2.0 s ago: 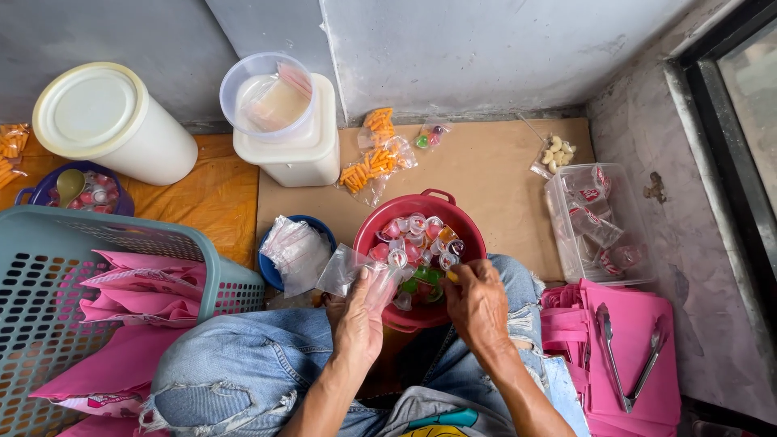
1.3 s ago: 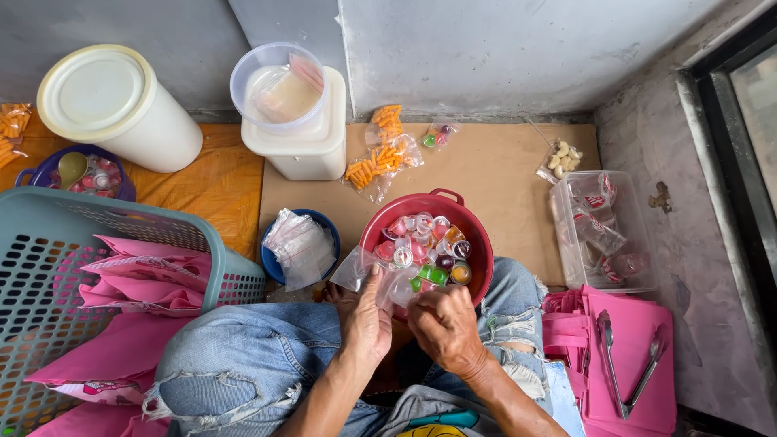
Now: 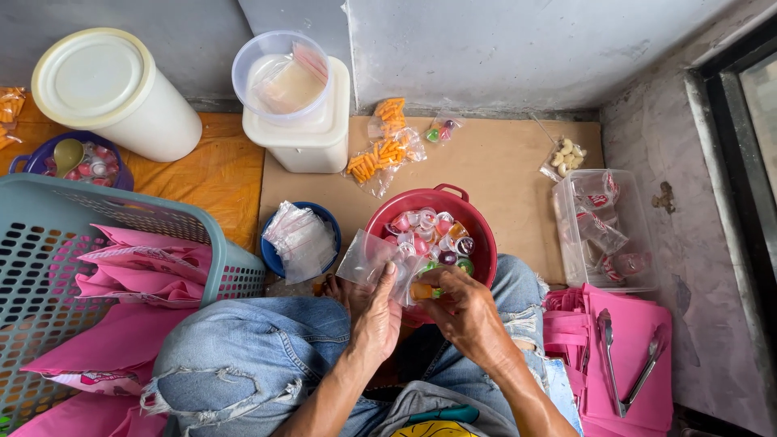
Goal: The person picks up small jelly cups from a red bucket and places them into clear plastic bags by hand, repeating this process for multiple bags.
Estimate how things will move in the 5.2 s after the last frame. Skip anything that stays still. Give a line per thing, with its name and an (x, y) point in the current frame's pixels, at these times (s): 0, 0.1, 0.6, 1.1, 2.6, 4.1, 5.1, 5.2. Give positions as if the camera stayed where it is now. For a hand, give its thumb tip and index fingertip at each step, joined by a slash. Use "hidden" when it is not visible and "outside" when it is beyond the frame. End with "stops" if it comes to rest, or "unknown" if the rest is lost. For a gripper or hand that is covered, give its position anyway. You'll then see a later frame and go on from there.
clear plastic zip bag: (376, 265) (374, 264) (382, 266) (377, 257) (367, 260) (359, 258) (366, 261) (367, 262)
orange jelly cup: (422, 291) (418, 287) (425, 284) (372, 269) (358, 269) (352, 268) (363, 272) (365, 271)
green jelly cup: hidden hidden hidden hidden hidden (428, 291) (397, 275) (392, 274)
left hand: (393, 274)/(384, 254) (395, 277)/(385, 255) (400, 277)/(396, 255) (387, 269)/(396, 252) (374, 268)/(377, 258) (370, 262)/(358, 250) (382, 271)/(374, 260) (380, 272)/(370, 254)
right hand: (424, 304)/(421, 284) (420, 303)/(416, 279) (419, 301)/(421, 278) (415, 285)/(410, 278) (423, 269)/(437, 258) (424, 280)/(421, 264) (400, 288)/(409, 278) (400, 285)/(403, 284)

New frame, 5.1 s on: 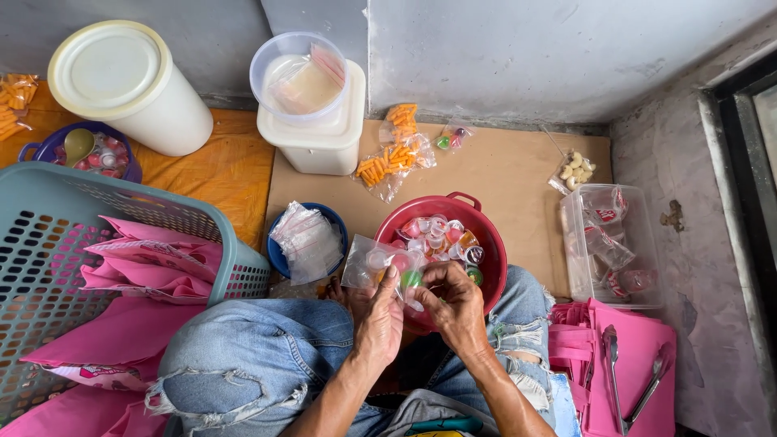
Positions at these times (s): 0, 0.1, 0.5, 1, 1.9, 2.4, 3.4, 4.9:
clear plastic zip bag: (380, 266) (381, 266) (388, 269) (430, 297) (434, 304) (439, 305) (428, 305) (436, 313)
orange jelly cup: (378, 277) (380, 276) (377, 279) (400, 296) (445, 328) (449, 329) hidden hidden
red jelly cup: (399, 261) (398, 260) (399, 264) (429, 284) (431, 315) (437, 318) hidden (427, 317)
green jelly cup: (410, 280) (406, 280) (403, 289) (448, 298) (441, 310) (444, 315) (433, 313) (442, 323)
left hand: (396, 276)/(388, 265) (394, 277)/(384, 258) (394, 276)/(401, 272) (433, 303)/(429, 271) (439, 298)/(443, 299) (445, 301)/(447, 303) (442, 304)/(430, 284) (428, 302)/(413, 289)
right hand: (412, 294)/(422, 284) (413, 291)/(416, 290) (422, 287)/(415, 286) (448, 284)/(442, 287) (475, 293)/(480, 278) (467, 292)/(474, 276) (458, 303)/(470, 291) (471, 308)/(469, 315)

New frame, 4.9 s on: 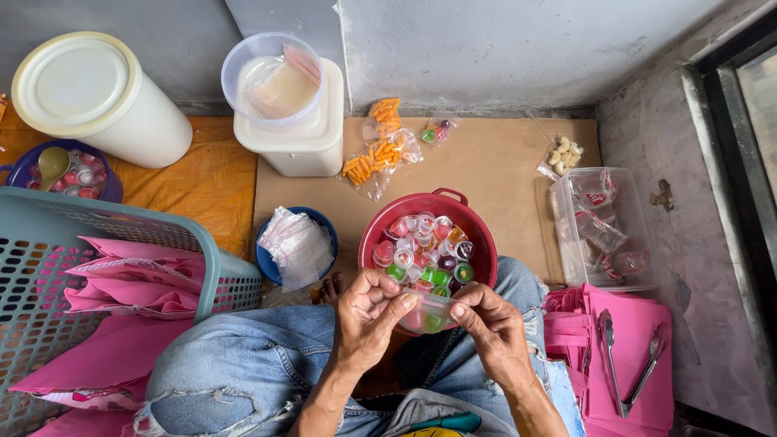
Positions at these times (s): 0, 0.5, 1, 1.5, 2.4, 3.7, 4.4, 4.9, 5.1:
clear plastic zip bag: (427, 311) (431, 327) (509, 255) (422, 164) stops
clear plastic zip bag: hidden hidden hidden hidden hidden (447, 361) (474, 360) (447, 355) (434, 339)
red jelly cup: (412, 320) (424, 337) (494, 259) (453, 188) (453, 188) hidden hidden hidden hidden
green jelly cup: (435, 320) (441, 336) (518, 268) (429, 159) stops
left hand: (411, 306)/(395, 293) (434, 319)/(420, 305) (399, 292)/(384, 254) (242, 288)/(231, 253) (285, 256)/(287, 247) (448, 368)/(426, 306) (488, 394)/(503, 376) (461, 353)/(462, 351) (446, 341)/(450, 339)
right hand: (455, 309)/(454, 316) (450, 326)/(446, 310) (508, 271)/(511, 233) (483, 210)/(494, 197) (498, 224)/(502, 216) (471, 383)/(463, 381) (491, 391)/(496, 410) (503, 376)/(468, 392) (476, 372)/(472, 360)

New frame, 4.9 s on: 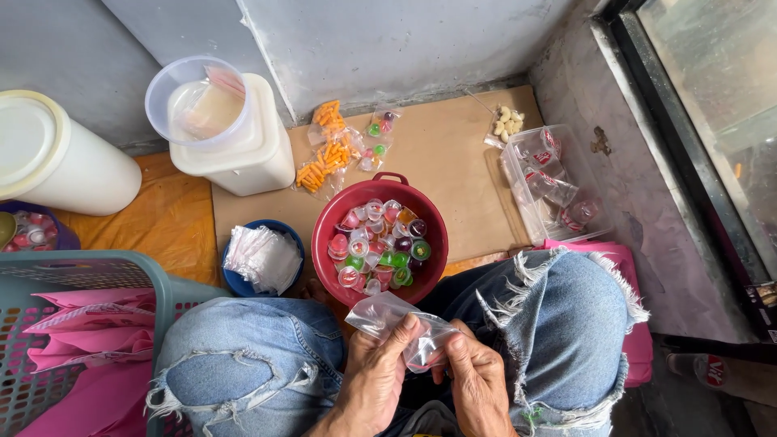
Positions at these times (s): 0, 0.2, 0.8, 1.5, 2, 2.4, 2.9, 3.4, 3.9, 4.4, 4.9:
clear plastic zip bag: (401, 328) (387, 315) (365, 307) (325, 246) (339, 244) (351, 244) (335, 246) (331, 246) (338, 239) (327, 240) (323, 243)
purple jelly cup: (403, 244) (403, 244) (403, 244) (396, 244) (390, 244) (363, 245) (346, 245) (339, 244) (342, 234) (326, 234) (321, 237)
red jelly cup: hidden hidden hidden hidden hidden hidden (393, 218) (388, 237) (364, 240) hidden hidden
left hand: (411, 323)/(414, 321) (395, 314)/(401, 312) (377, 308)/(378, 302) (330, 232)/(336, 233) (348, 231)/(348, 235) (377, 243)/(366, 238) (361, 239)/(344, 233) (354, 232)/(335, 228) (368, 235)/(345, 226) (350, 232)/(337, 231) (342, 230)/(334, 231)
right hand: (454, 338)/(427, 361) (432, 339)/(429, 330) (419, 343)/(417, 318) (417, 247)/(410, 243) (388, 250)/(392, 242) (379, 258)/(381, 249) (393, 231)/(392, 215) (385, 243)/(384, 224) (364, 251)/(366, 244) (389, 272)/(390, 258) (393, 266)/(394, 258)

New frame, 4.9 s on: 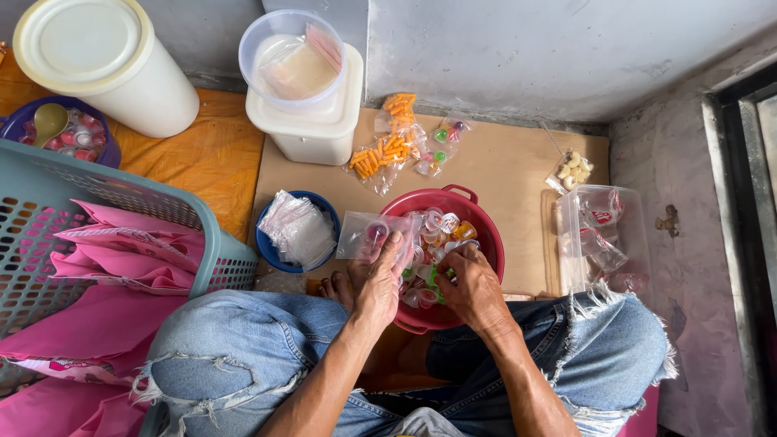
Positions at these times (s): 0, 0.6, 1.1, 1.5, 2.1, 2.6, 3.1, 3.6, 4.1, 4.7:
clear plastic zip bag: (378, 239) (375, 238) (389, 239) (391, 238) (389, 234) (393, 237) (396, 238) (399, 236) (403, 240) (413, 238)
purple jelly cup: (376, 232) (375, 231) (389, 231) (379, 222) (375, 217) (382, 222) (387, 221) (387, 220) (391, 226) (399, 227)
red jelly cup: hidden hidden hidden (391, 242) (388, 236) (395, 238) (393, 239) (396, 238) (401, 242) (411, 244)
green jelly cup: (447, 274) (436, 279) (425, 251) (409, 255) (402, 248) (408, 252) (416, 250) (419, 252) (423, 251) (428, 251)
orange jelly cup: (464, 231) (464, 231) (464, 231) (464, 231) (459, 241) (437, 247) (434, 240) (432, 239) (424, 238) (432, 229)
left hand: (402, 232)/(390, 229) (399, 233)/(389, 230) (420, 240)/(403, 230) (407, 239)/(406, 231) (373, 228)/(389, 214) (381, 229)/(392, 215) (410, 236)/(412, 230) (422, 238)/(419, 232) (429, 254)/(413, 240) (411, 236)/(405, 222)
right hand: (437, 280)/(440, 272) (428, 292)/(440, 269) (419, 268)/(435, 259) (439, 246)/(434, 243) (464, 241)/(458, 235) (450, 247)/(448, 239) (445, 244)/(444, 236) (437, 245)/(441, 238) (442, 243)/(438, 240) (441, 247)/(442, 246)

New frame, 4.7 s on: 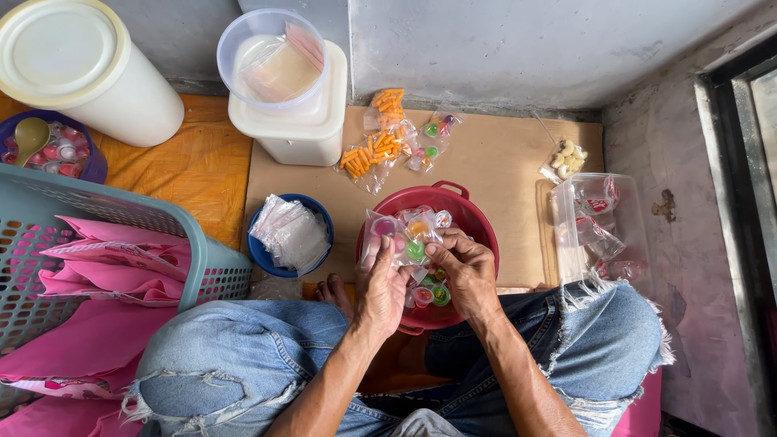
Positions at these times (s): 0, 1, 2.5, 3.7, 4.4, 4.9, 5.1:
clear plastic zip bag: (399, 238) (410, 250) (415, 255) (420, 256) (418, 261) stops
purple jelly cup: (384, 227) (407, 247) hidden hidden hidden hidden hidden
red jelly cup: (397, 244) (410, 261) hidden hidden hidden hidden hidden
green jelly cup: (415, 250) (429, 253) (426, 272) (432, 269) (433, 274) stops
left hand: (396, 236)/(391, 222) (397, 239)/(391, 243) (420, 248)/(404, 239) (419, 251)/(400, 236) (417, 259)/(401, 244) (428, 265)/(410, 242) (425, 266)/(407, 241)
right hand: (427, 246)/(429, 245) (445, 232)/(439, 236) (438, 247)/(441, 234) (441, 252)/(454, 232) (441, 255)/(455, 235) (442, 259)/(450, 245) (446, 255)/(460, 245)

